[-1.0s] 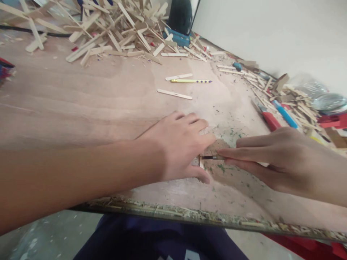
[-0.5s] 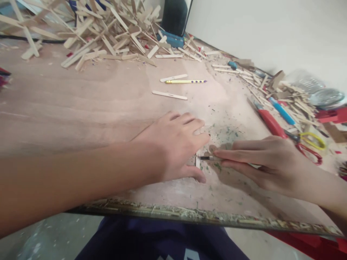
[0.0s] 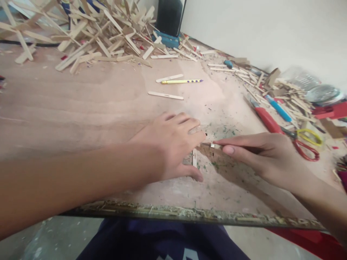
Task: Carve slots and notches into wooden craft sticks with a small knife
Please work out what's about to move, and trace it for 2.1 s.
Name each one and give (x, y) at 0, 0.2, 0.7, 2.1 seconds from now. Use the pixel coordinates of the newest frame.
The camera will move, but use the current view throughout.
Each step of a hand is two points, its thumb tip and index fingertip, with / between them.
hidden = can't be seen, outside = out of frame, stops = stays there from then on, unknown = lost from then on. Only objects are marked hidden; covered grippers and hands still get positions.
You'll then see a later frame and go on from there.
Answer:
small metal craft knife: (218, 147) (216, 156) (222, 155) (222, 163)
left hand: (202, 177)/(194, 141) (203, 178)/(194, 142) (194, 164)/(196, 142) (186, 153)/(183, 162)
right hand: (221, 149)/(212, 148) (221, 159)/(208, 155) (230, 160)/(213, 155) (230, 172)/(216, 168)

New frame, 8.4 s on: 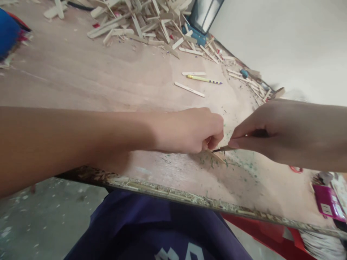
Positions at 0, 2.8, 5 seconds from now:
small metal craft knife: (228, 148) (238, 165) hidden
left hand: (197, 141)/(208, 154) (198, 147)/(194, 151) (212, 175)/(212, 145)
right hand: (235, 140)/(252, 158) (247, 171)/(227, 164) unknown

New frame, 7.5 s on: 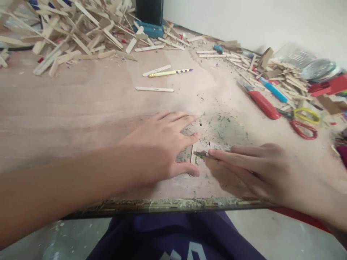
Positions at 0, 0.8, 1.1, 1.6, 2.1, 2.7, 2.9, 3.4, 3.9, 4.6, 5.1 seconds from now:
small metal craft knife: (210, 156) (212, 155) (210, 156) (212, 154) (211, 154) (209, 155) (210, 154) (209, 157) (209, 158) (225, 127) (220, 137)
wooden craft stick: (194, 154) (194, 154) (194, 154) (194, 154) (194, 154) (194, 154) (194, 154) (194, 154) (194, 154) (191, 154) (196, 143)
left hand: (199, 171)/(197, 136) (199, 172)/(197, 136) (200, 172)/(197, 136) (200, 172)/(197, 136) (194, 168)/(196, 138) (199, 173)/(197, 138) (199, 173)/(197, 138) (199, 173)/(197, 137) (199, 173)/(197, 137) (180, 137)/(192, 145) (182, 133)/(182, 142)

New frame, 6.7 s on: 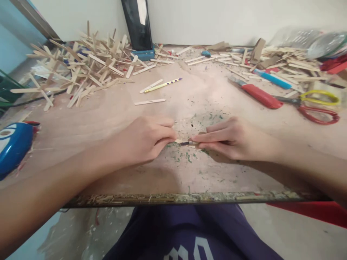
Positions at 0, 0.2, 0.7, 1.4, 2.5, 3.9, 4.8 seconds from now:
small metal craft knife: (196, 144) (201, 141) (196, 141) (199, 143) (205, 133) (202, 138) (201, 136)
left hand: (172, 137)/(174, 145) (173, 137)/(174, 146) (172, 135)/(173, 146) (174, 137)/(177, 144) (175, 135)/(182, 138) (168, 138)/(173, 148) (164, 138)/(176, 151)
right hand: (203, 146)/(191, 146) (205, 143)/(194, 144) (202, 145)/(190, 145) (200, 144)/(190, 144) (208, 134)/(197, 135) (210, 139)/(199, 140) (207, 139)/(198, 142)

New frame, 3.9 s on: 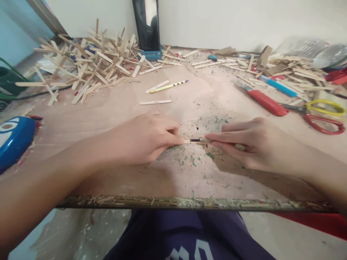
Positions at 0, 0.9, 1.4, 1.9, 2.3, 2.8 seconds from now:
left hand: (173, 140)/(177, 150) (169, 139)/(179, 153) (166, 143)/(172, 152) (165, 143)/(173, 152) (166, 147)/(177, 151) (168, 147)/(173, 154)
right hand: (216, 143)/(204, 143) (212, 142)/(203, 145) (209, 140)/(204, 147) (210, 148)/(213, 162) (212, 143)/(208, 154) (213, 145)/(206, 151)

